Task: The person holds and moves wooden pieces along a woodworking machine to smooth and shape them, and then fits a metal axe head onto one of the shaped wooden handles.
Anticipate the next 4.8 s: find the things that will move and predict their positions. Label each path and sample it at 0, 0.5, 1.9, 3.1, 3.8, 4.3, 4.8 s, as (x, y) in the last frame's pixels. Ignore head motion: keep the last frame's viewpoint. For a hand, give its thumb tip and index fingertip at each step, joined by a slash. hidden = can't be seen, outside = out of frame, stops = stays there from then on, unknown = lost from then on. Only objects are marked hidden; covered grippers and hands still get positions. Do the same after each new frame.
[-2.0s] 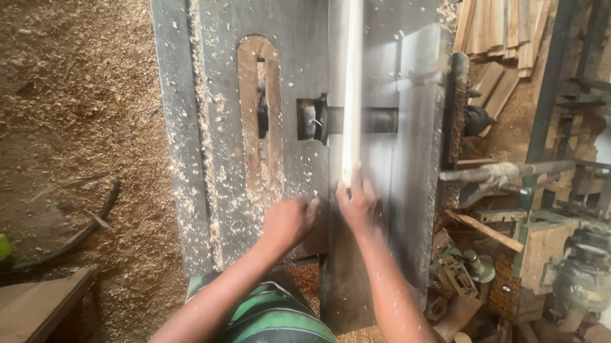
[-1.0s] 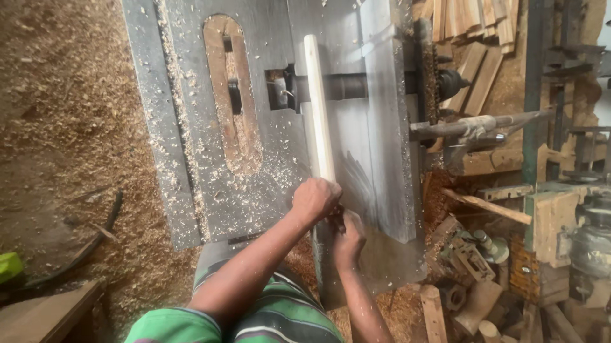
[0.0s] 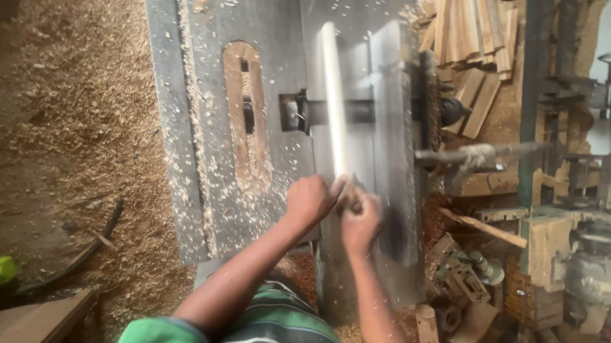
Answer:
pale smooth wooden handle: (337, 116) (327, 145) (326, 149) (327, 142) (333, 121) (330, 144) (336, 53)
left hand: (341, 177)/(322, 193) (333, 203)/(325, 209) (334, 205)/(325, 215) (336, 202)/(327, 211) (329, 191)/(314, 203) (335, 208)/(325, 213) (311, 187)/(294, 205)
right hand: (346, 194)/(353, 191) (333, 229)/(338, 221) (333, 233)/(342, 226) (335, 227)/(339, 220) (334, 205)/(345, 193) (331, 230)/(339, 221) (333, 139)/(342, 125)

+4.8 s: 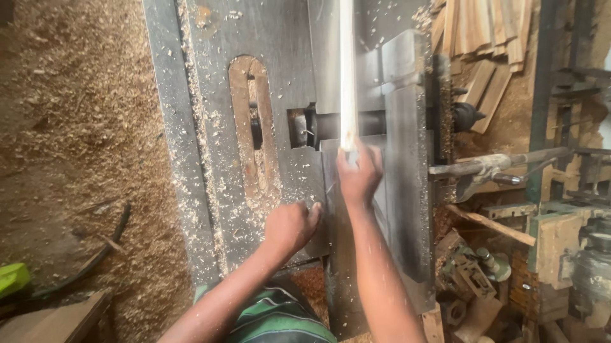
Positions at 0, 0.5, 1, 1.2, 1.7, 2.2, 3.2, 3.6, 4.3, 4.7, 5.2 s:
pale smooth wooden handle: (347, 67) (338, 167) (344, 86) (348, 73) (338, 165) (336, 82) (342, 134) (345, 111) (340, 175) (337, 88) (340, 172)
left hand: (320, 204)/(303, 220) (350, 230)/(337, 236) (331, 201)/(313, 217) (324, 205)/(310, 219) (348, 229)/(337, 235) (319, 194)/(304, 205) (339, 219)/(326, 223) (338, 202)/(321, 209) (352, 228)/(343, 240) (328, 208)/(317, 215) (352, 231)/(340, 242)
right hand: (343, 154)/(352, 141) (341, 253)/(351, 246) (339, 173)/(349, 160) (345, 159)/(356, 145) (343, 253)/(353, 245) (336, 164)/(346, 154) (341, 218)/(344, 213) (349, 198)/(363, 184) (345, 256)/(350, 250) (335, 173)/(346, 160) (344, 253)/(357, 250)

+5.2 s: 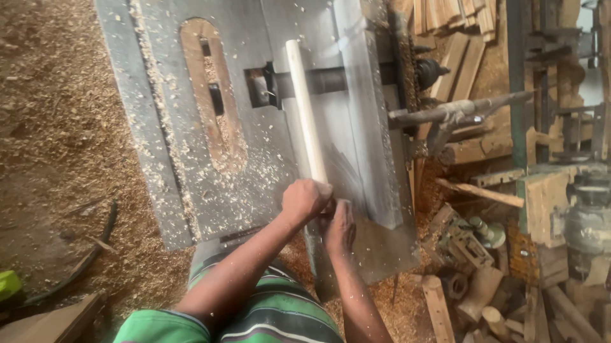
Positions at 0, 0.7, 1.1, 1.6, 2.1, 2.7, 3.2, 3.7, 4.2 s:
pale smooth wooden handle: (308, 129) (303, 34) (310, 127) (310, 99) (321, 42) (303, 118) (286, 65) (234, 204) (146, 330)
left hand: (325, 184)/(316, 197) (293, 162)/(283, 178) (331, 183)/(313, 195) (310, 168)/(298, 182) (298, 168)/(286, 186) (319, 178)/(306, 189) (280, 133)/(288, 151) (260, 264)/(276, 254) outside
right hand: (322, 209)/(334, 204) (303, 116)/(313, 107) (322, 206)/(332, 199) (313, 179)/(317, 176) (316, 122)/(333, 106) (317, 197)/(318, 190) (294, 148)/(298, 133) (288, 298)/(280, 271) outside/(211, 336)

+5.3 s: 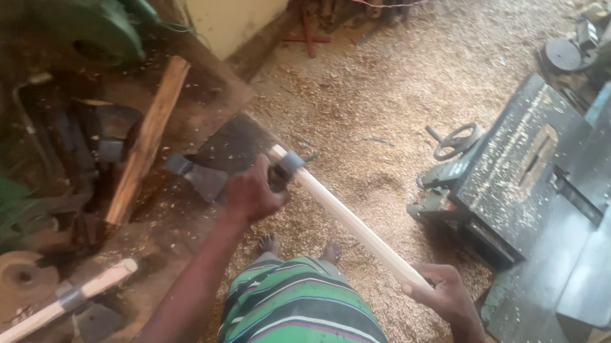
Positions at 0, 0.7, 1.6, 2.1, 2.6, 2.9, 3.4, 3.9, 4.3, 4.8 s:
pale smooth wooden handle: (351, 222) (354, 184) outside (15, 315) (15, 315) hidden hidden hidden hidden hidden
dark metal axe head: (284, 171) (364, 216) (13, 314) (37, 334) (37, 334) hidden hidden hidden hidden hidden
rough brown wooden stick: (148, 140) (148, 140) (148, 140) (151, 128) (289, 135) (519, 210) outside outside (586, 284) (558, 281)
left hand: (288, 191)/(271, 170) (353, 220)/(345, 209) (57, 286)/(19, 308) (150, 183)/(131, 175) (307, 196)/(305, 192) (481, 262)/(477, 262) (547, 293)/(521, 301) (490, 273)/(507, 270) (454, 338)/(447, 334) (473, 315)/(467, 313)
right hand: (405, 283)/(402, 272) (499, 266)/(468, 219) (373, 193)/(374, 187) (385, 229)/(395, 220) (386, 268)/(386, 249) (469, 291)/(467, 266) outside/(522, 323) outside (513, 329)/(526, 334) (490, 320)/(497, 320)

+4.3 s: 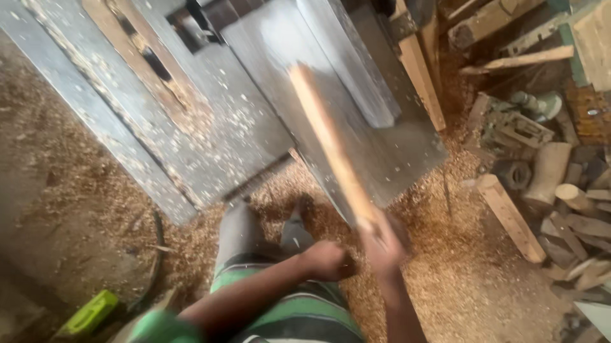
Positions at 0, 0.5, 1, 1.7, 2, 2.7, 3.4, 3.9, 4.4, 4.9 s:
rough brown wooden stick: (336, 152) (329, 159) (331, 155) (339, 163) (338, 163) (344, 169) (364, 167) (358, 172) (353, 169) (346, 162)
left hand: (351, 266)/(349, 257) (342, 228)/(341, 222) (351, 240)/(337, 231) (360, 240)/(340, 241) (350, 234)/(342, 241) (349, 233)/(348, 236) (264, 246)/(259, 265) (366, 233)/(362, 234) (359, 235)/(360, 241) (340, 252)/(334, 248)
right hand: (362, 222)/(374, 207) (349, 226)/(354, 214) (347, 221)/(353, 224) (437, 195)/(432, 194) (350, 247)/(344, 245) (359, 240)/(351, 248) (393, 219)/(377, 230) (374, 232)/(360, 240) (369, 229)/(357, 244) (366, 227)/(355, 238)

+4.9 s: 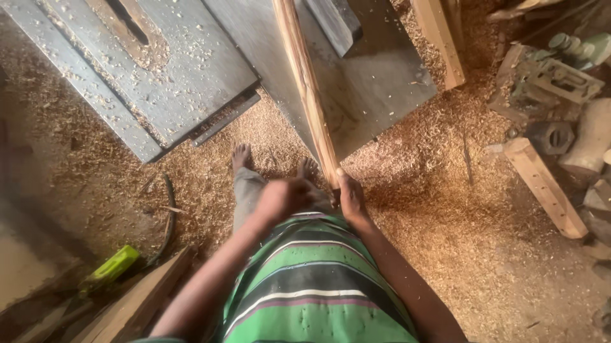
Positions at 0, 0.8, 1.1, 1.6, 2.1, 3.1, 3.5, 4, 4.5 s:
rough brown wooden stick: (307, 91) (305, 98) (307, 95) (305, 94) (303, 91) (300, 114) (308, 133) (288, 65) (282, 79)
left hand: (311, 194)/(305, 191) (323, 199)/(323, 199) (324, 190)/(325, 193) (332, 192)/(323, 178) (317, 188)/(310, 177) (253, 177)/(247, 174) (284, 123)/(282, 92) (305, 63)/(297, 79) (269, 148)/(270, 146)
right hand: (343, 171)/(334, 184) (338, 178)/(330, 188) (339, 179)/(333, 188) (337, 178)/(330, 185) (338, 179)/(333, 188) (337, 173)/(353, 158) (355, 181)/(362, 184) (313, 166)/(339, 122) (312, 151)/(324, 114)

